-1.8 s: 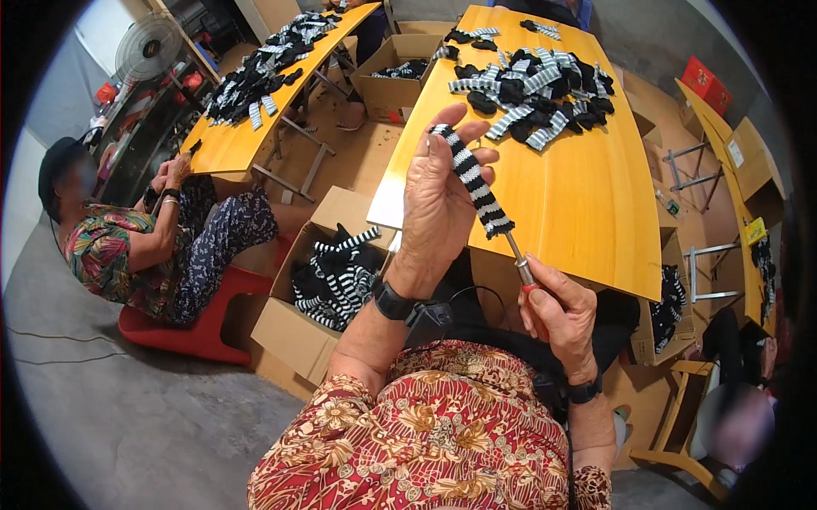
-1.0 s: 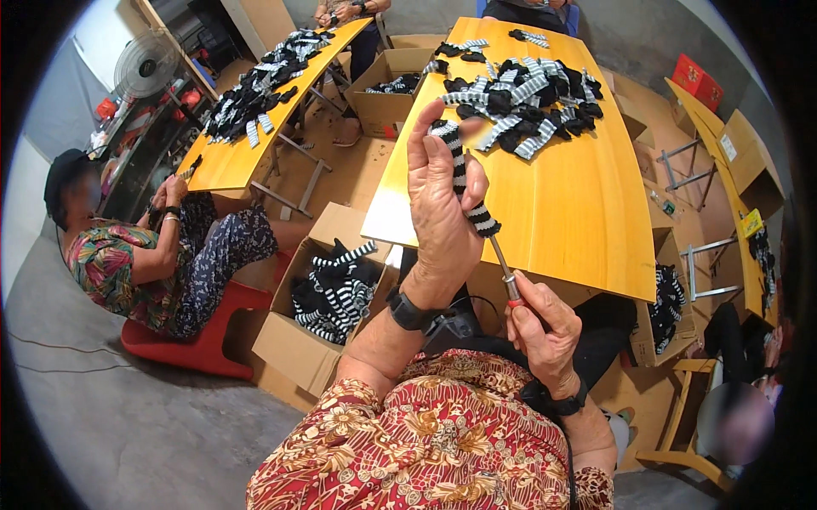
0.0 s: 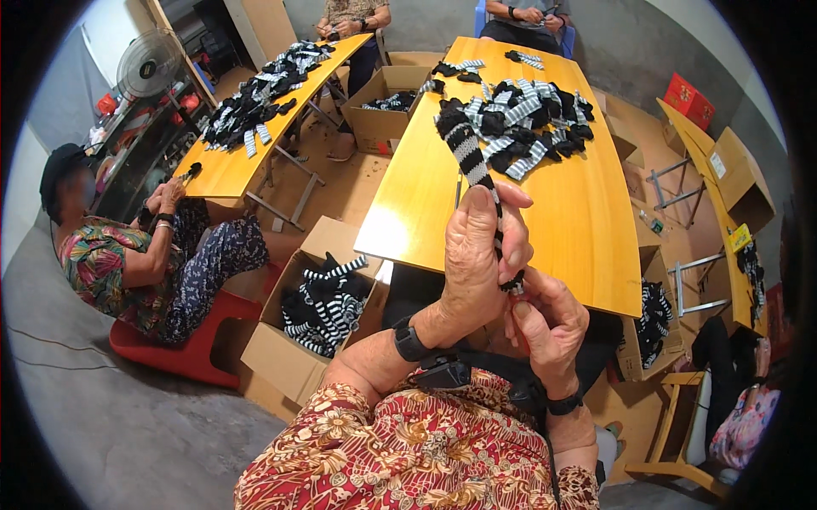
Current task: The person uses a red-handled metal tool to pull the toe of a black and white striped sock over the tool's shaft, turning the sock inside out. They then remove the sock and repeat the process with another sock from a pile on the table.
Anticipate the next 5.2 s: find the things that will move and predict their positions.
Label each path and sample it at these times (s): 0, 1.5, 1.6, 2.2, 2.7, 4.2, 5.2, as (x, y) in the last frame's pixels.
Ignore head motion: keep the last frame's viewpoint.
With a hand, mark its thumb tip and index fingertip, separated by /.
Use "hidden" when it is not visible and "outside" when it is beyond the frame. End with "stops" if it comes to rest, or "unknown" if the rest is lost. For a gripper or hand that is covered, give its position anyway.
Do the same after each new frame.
black and white striped sock: (475, 172) (490, 212) (493, 214) (489, 227) (502, 221) (519, 217) (518, 231)
red-handled screwdriver: (517, 301) (525, 297) (525, 298) (534, 299) (534, 292) (546, 300) (552, 308)
left hand: (473, 184)/(523, 195) (467, 160)/(503, 160) (472, 163)/(507, 164) (462, 156)/(494, 166) (483, 164)/(514, 166) (493, 195)/(486, 191) (499, 192)/(505, 190)
right hand: (517, 308)/(519, 271) (526, 322)/(536, 290) (526, 320)/(535, 288) (538, 324)/(541, 291) (534, 315)/(543, 282) (549, 328)/(553, 301) (555, 328)/(559, 301)

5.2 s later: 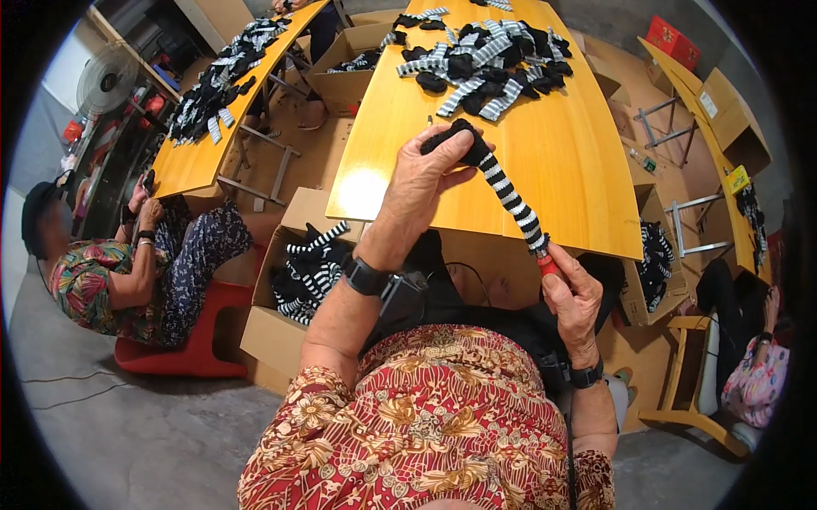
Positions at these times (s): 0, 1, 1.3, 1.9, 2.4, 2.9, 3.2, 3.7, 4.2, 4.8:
black and white striped sock: (494, 175) (529, 225) (519, 234) (534, 218) (527, 198) (520, 196) (487, 214) (504, 191) (511, 195) (450, 168)
red-handled screwdriver: (543, 256) (574, 300) (568, 303) (558, 290) (560, 287) (556, 274) (532, 273) (541, 272) (543, 276) (549, 266)
left hand: (464, 134)/(473, 131) (510, 180)/(513, 177) (510, 186)/(514, 172) (522, 209)/(523, 198) (504, 173)/(504, 169) (487, 167)/(488, 153) (457, 147)/(478, 143) (461, 154)/(469, 146) (487, 182)/(486, 165) (420, 146)/(414, 136)
right hand: (549, 278)/(550, 248) (585, 313)/(574, 284) (581, 317)/(565, 290) (572, 304)/(564, 274) (563, 306)/(563, 273) (550, 290)/(560, 257) (537, 296)/(536, 268) (543, 299)/(551, 267) (546, 302)/(549, 270) (568, 293)/(565, 264)

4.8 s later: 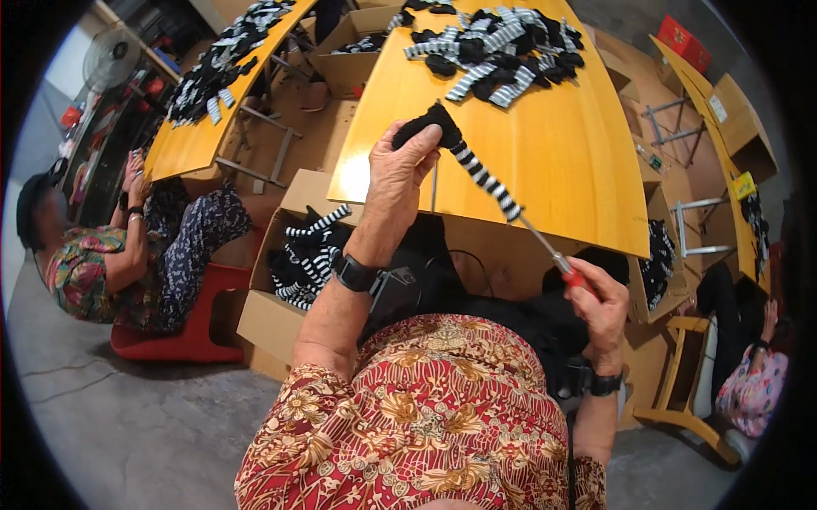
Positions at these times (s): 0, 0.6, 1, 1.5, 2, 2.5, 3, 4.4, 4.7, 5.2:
black and white striped sock: (462, 153) (463, 188) (474, 210) (461, 208) (449, 196) (295, 220) hidden hidden hidden hidden
red-handled screwdriver: (559, 260) (480, 164) (455, 161) stops
black and white striped sock: (516, 84) (516, 84) (516, 84) (516, 84) (516, 84) (519, 79) (539, 103) (531, 192) (539, 202) (545, 208)
left hand: (432, 129)/(425, 118) (454, 158)/(457, 151) (455, 171)/(466, 176) (439, 170)/(447, 172) (445, 206)/(450, 201) (294, 223)/(294, 218) (302, 227)/(302, 220) (512, 221)/(514, 216) (520, 219)/(521, 215) (526, 242)/(530, 228)
right hand: (576, 288)/(573, 258) (500, 187)/(497, 170) (494, 198)/(494, 197) (481, 195)/(481, 193) (466, 179)/(466, 180) (496, 107)/(496, 103) (522, 126)/(520, 123) (526, 240)/(532, 229) (533, 244)/(532, 228) (539, 237)/(534, 233)

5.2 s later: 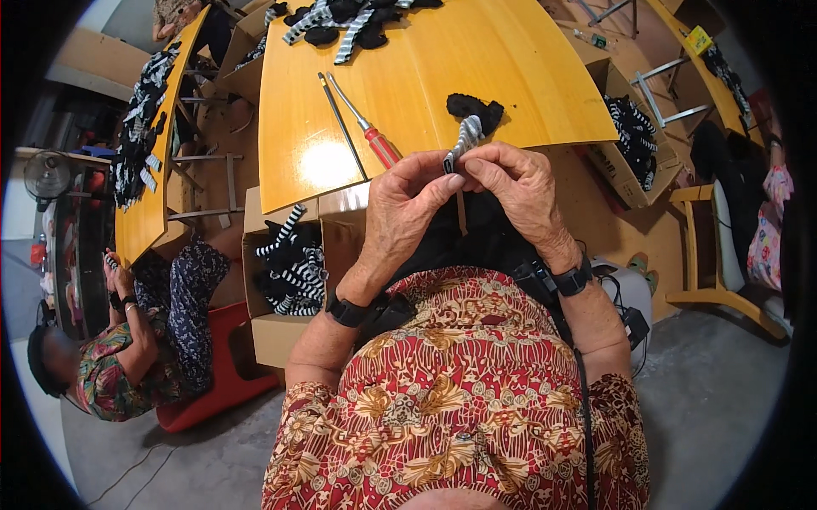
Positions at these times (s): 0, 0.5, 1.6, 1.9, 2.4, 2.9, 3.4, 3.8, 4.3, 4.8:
black and white striped sock: (470, 130) (473, 128) (431, 125) (428, 119) (413, 117) (443, 137) (424, 123) (409, 131) (430, 123) (389, 131)
left hand: (455, 178)/(457, 159) (444, 172)/(451, 164) (443, 137)/(439, 136) (432, 133)/(433, 132) (443, 156)/(433, 144) (430, 154)/(432, 152) (432, 136)/(431, 133) (457, 140)/(449, 126) (431, 137)/(436, 135) (432, 147)/(438, 146)
right hand: (471, 165)/(465, 163) (461, 179)/(468, 171) (464, 135)/(460, 132) (457, 140)/(458, 140) (454, 145)/(453, 144) (448, 162)/(452, 165) (455, 144)/(459, 140) (466, 133)/(466, 133) (444, 142)/(450, 142) (452, 134)/(455, 133)

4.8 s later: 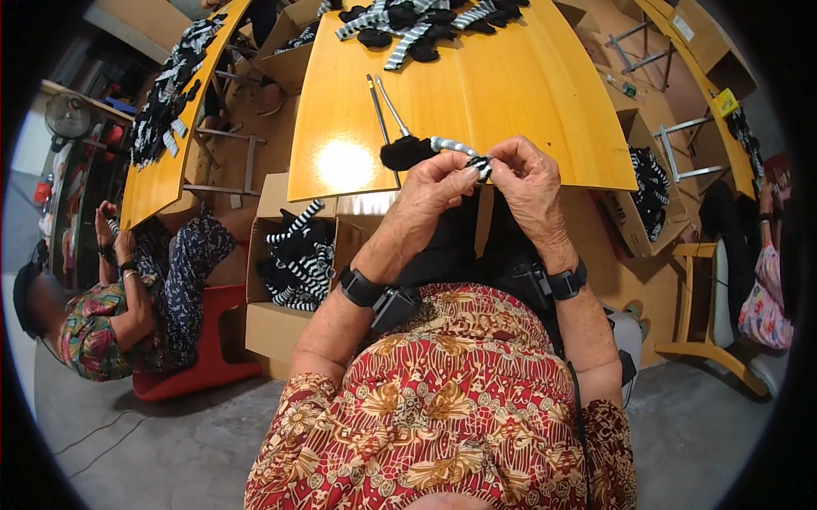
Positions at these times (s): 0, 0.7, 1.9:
black and white striped sock: (443, 147) (479, 151) (480, 157)

